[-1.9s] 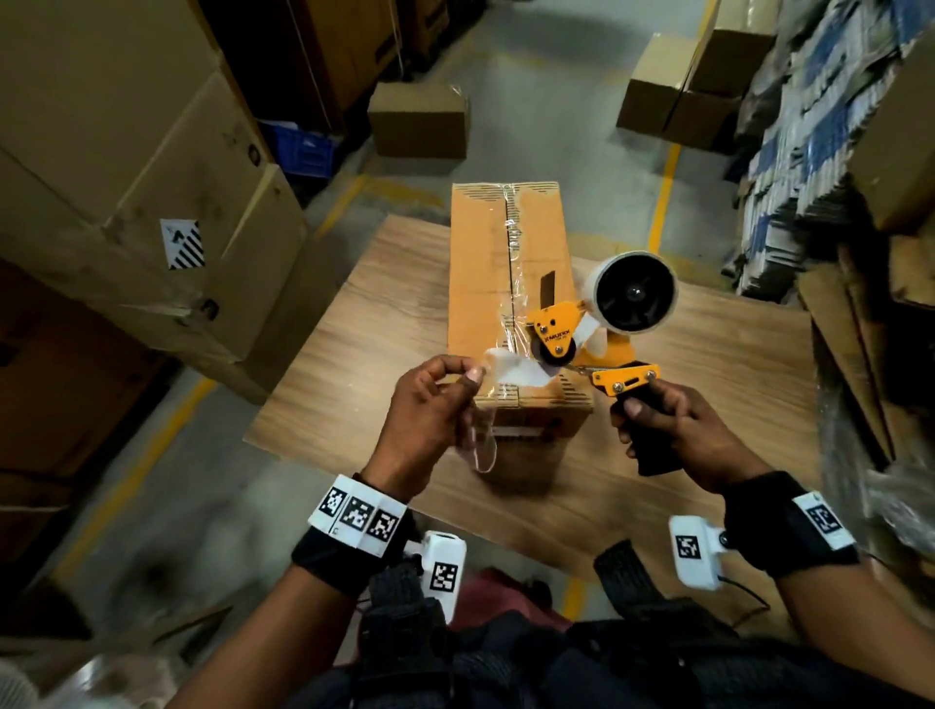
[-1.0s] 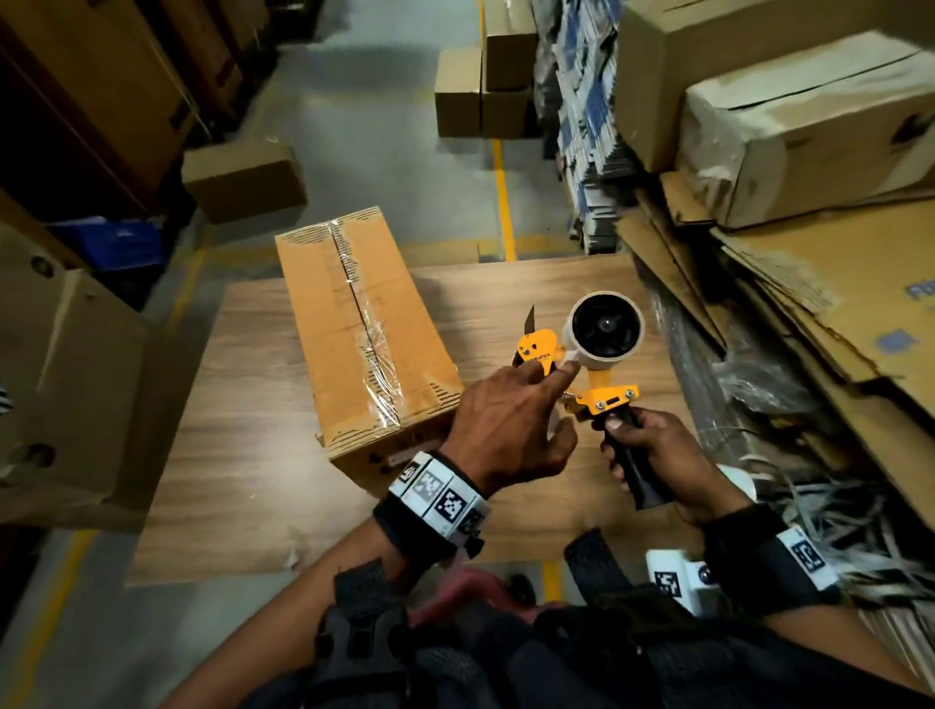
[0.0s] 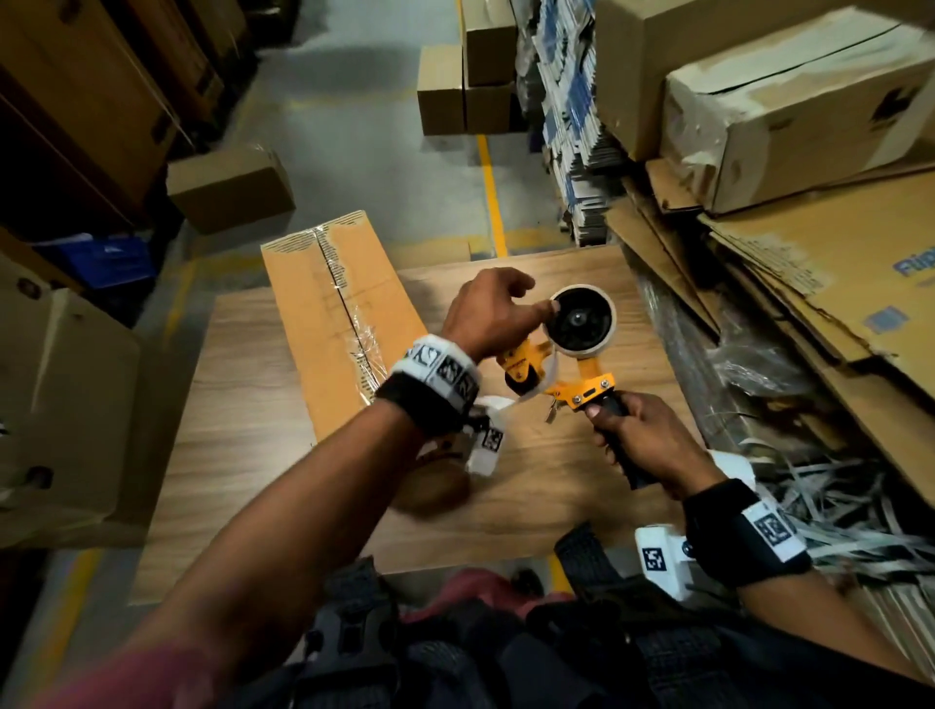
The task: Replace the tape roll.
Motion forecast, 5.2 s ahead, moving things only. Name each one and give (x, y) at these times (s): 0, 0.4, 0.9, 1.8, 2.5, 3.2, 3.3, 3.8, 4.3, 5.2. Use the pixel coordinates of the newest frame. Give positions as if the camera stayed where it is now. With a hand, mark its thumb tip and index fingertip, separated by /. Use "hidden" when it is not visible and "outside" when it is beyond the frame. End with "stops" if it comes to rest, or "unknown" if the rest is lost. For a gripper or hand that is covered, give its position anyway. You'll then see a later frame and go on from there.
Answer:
orange tape dispenser gun: (570, 376) (570, 406) (568, 418) stops
empty cardboard tape core: (580, 320) (563, 351) (567, 308) (653, 362) (639, 356) (661, 368) stops
tape roll with yellow inner label: (733, 468) (733, 468) (733, 468) (733, 468) (733, 468) (733, 468) (733, 468) (769, 510) (758, 505) (682, 434)
left hand: (555, 303)/(533, 300) (543, 352)/(533, 362) (548, 314)/(552, 320) (625, 393)/(656, 318) (626, 335)/(633, 323) (689, 399)/(694, 381) (708, 454)/(731, 421) (745, 504)/(796, 503) (731, 490)/(772, 476) (671, 405)/(680, 406)
right hand: (592, 407)/(590, 419) (601, 429)/(606, 443) (586, 439)/(602, 464) (675, 376)/(662, 368) (686, 358)/(680, 342) (761, 462)/(764, 447) (768, 493)/(773, 476) (809, 532)/(818, 502) (718, 535)/(752, 502) (692, 445)/(679, 448)

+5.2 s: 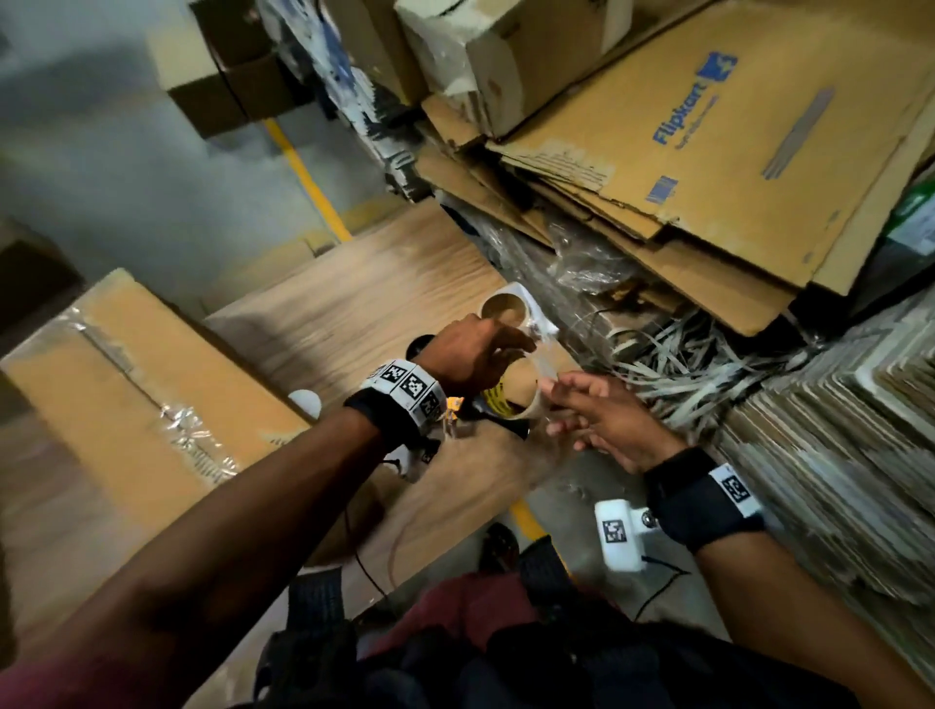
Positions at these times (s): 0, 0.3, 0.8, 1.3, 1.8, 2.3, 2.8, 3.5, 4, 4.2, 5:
tape roll with yellow inner label: (513, 389) (451, 375) (419, 356) (381, 344) (413, 315) (416, 324) (415, 335) (419, 344) (421, 347) (423, 348) (418, 357)
left hand: (514, 349)/(525, 344) (464, 335)/(467, 301) (449, 400)/(413, 346) (413, 362)/(399, 349) (426, 334)/(410, 338) (401, 336)/(403, 337) (385, 346)/(390, 357) (402, 354)/(404, 356) (408, 360)/(404, 356) (413, 357)/(403, 364) (392, 374)/(371, 363)
right hand: (539, 383)/(534, 388) (468, 353)/(472, 369) (424, 321)/(423, 349) (390, 314)/(392, 345) (418, 286)/(421, 310) (418, 301)/(429, 299) (426, 324)/(428, 313) (420, 333)/(425, 324) (420, 335)/(430, 330) (422, 338)/(432, 332) (423, 346)/(440, 342)

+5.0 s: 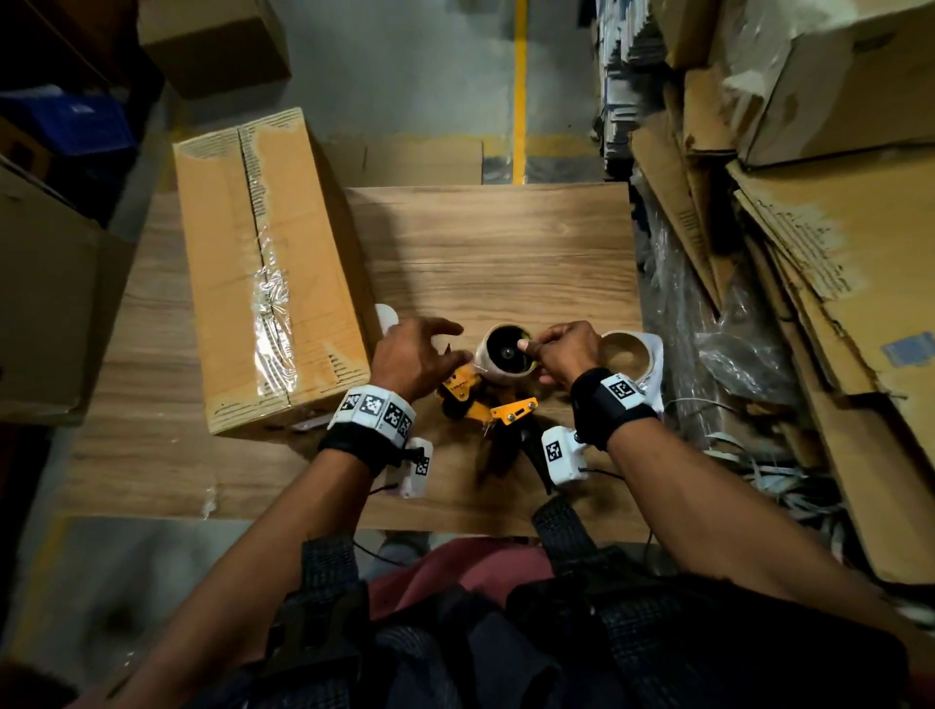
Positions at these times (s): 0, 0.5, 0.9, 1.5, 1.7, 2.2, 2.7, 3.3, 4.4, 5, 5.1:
tape roll with yellow inner label: (505, 354) (507, 356) (501, 363) (484, 364) (499, 360) (496, 359) (497, 356) (503, 355) (491, 352) stops
left hand: (469, 358)/(459, 332) (463, 382)/(466, 363) (450, 397)/(453, 388) (453, 419)/(449, 416) (443, 433)/(453, 426) (438, 446)/(444, 441) (458, 431)/(455, 438) (486, 444)/(467, 409) (436, 445)/(439, 442) stops
right hand: (518, 341)/(536, 349) (532, 345)/(546, 368) (489, 446)/(518, 446) (500, 439)/(509, 448) (515, 433)/(523, 445) (511, 431)/(520, 446) (516, 429)/(525, 445) (511, 429)/(522, 442) (515, 430)/(538, 405) (491, 432)/(516, 386) (491, 430)/(517, 387)

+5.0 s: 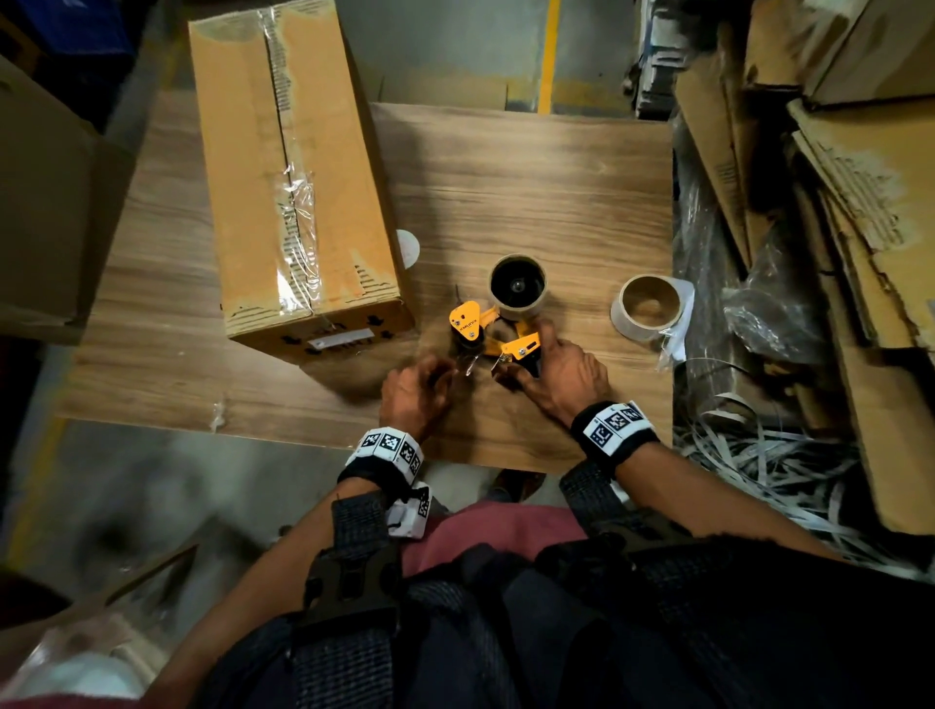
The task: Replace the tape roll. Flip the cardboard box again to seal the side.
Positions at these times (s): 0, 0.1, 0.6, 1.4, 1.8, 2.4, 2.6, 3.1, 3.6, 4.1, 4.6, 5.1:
orange tape dispenser gun: (503, 336) (502, 335) (503, 336) (503, 320) (494, 326) (489, 329) (489, 328) (502, 332) (517, 287) (476, 281) (356, 284) (330, 301)
tape roll with yellow inner label: (517, 285) (516, 284) (517, 284) (518, 271) (498, 277) (491, 282) (490, 283) (501, 272) (533, 209) (499, 194) (367, 202) (339, 255)
left hand: (450, 372)/(453, 366) (452, 375)/(453, 367) (453, 372)/(447, 368) (448, 361)/(448, 356) (437, 365)/(437, 362) (439, 377)/(438, 373) (438, 376)/(439, 373) (419, 391)/(437, 383) (452, 322)/(488, 340) (383, 330)/(398, 329) (234, 318)/(240, 321) (175, 339)/(177, 340)
right hand: (511, 366)/(539, 323) (510, 365)/(540, 323) (511, 362)/(545, 326) (502, 348)/(549, 359) (501, 355)/(545, 349) (481, 352)/(542, 359) (479, 354)/(539, 362) (510, 373)/(542, 368) (515, 339)/(544, 330) (471, 337)/(489, 309) (389, 326)/(385, 302) (375, 320)/(379, 292)

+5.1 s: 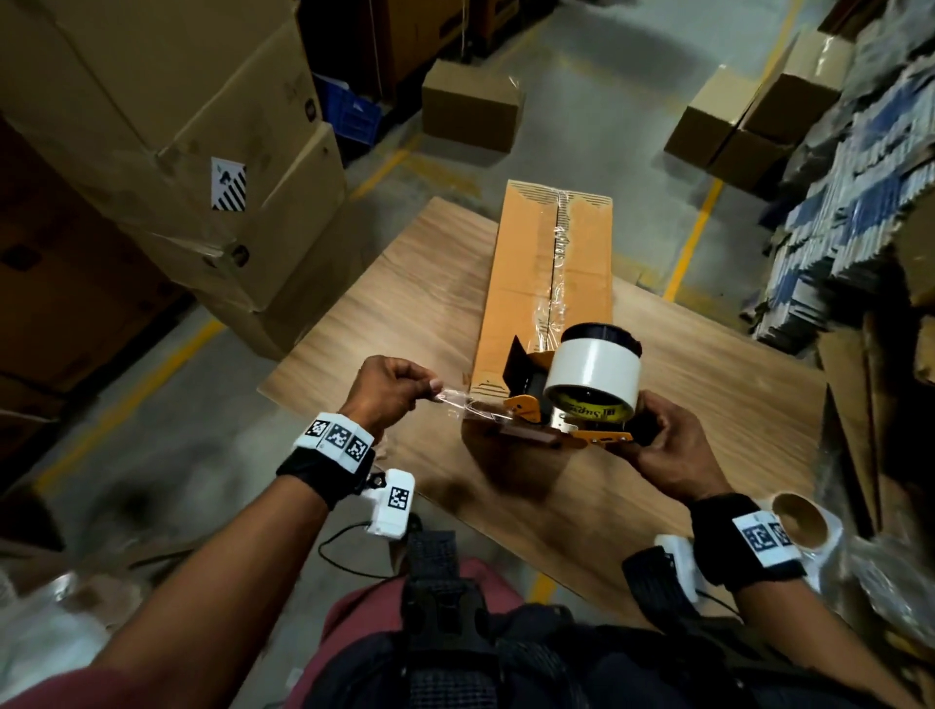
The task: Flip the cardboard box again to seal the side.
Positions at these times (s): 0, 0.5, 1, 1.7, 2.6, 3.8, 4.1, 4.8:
orange tape dispenser gun: (567, 409) (557, 411) (558, 414) (572, 410) (572, 408) (629, 412) stops
tape roll with yellow inner label: (593, 380) (576, 392) (582, 400) (598, 390) (598, 387) (662, 396) (675, 405) (667, 412)
left hand: (436, 385)/(434, 386) (444, 388)/(443, 390) (464, 396)/(461, 398) (454, 383)/(439, 384) (471, 406)/(472, 422) (500, 447)/(500, 396) (498, 445)/(501, 396) (581, 458)/(584, 396)
right hand: (601, 440)/(613, 420) (596, 435)/(609, 415) (598, 438)/(601, 402) (598, 439)/(620, 387) (599, 441)/(619, 385) (670, 447)/(675, 425) (677, 454)/(683, 443) (697, 447)/(709, 443)

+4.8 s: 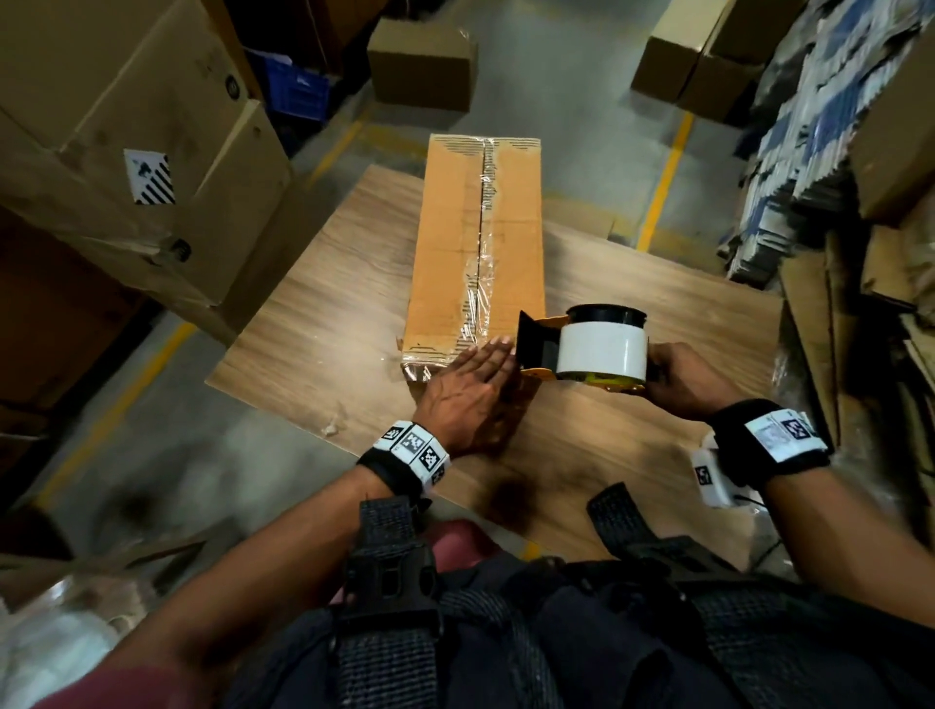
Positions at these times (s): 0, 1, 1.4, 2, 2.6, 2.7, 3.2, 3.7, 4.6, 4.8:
orange tape dispenser gun: (570, 360) (599, 372) (601, 372) (597, 376) (608, 391) (605, 390) (621, 391) (621, 390) (665, 376) (678, 372)
tape roll with yellow inner label: (602, 354) (613, 349) (610, 349) (608, 351) (625, 365) (621, 364) (635, 356) (633, 353) (700, 338) (727, 340)
left hand: (513, 409)/(513, 347) (511, 414)/(511, 349) (511, 415)/(512, 349) (511, 414)/(512, 347) (558, 401)/(539, 333) (596, 399)/(583, 316) (633, 386)/(633, 340) (616, 385)/(624, 340) (575, 400)/(582, 326) (559, 405)/(573, 335)
right hand: (631, 385)/(645, 380) (638, 401)/(650, 398) (650, 400)/(656, 393) (647, 407)/(658, 407) (639, 419)/(654, 421) (636, 417)/(651, 419) (639, 422)/(649, 410) (652, 397)/(647, 332) (670, 420)/(673, 410) (679, 418)/(683, 405)

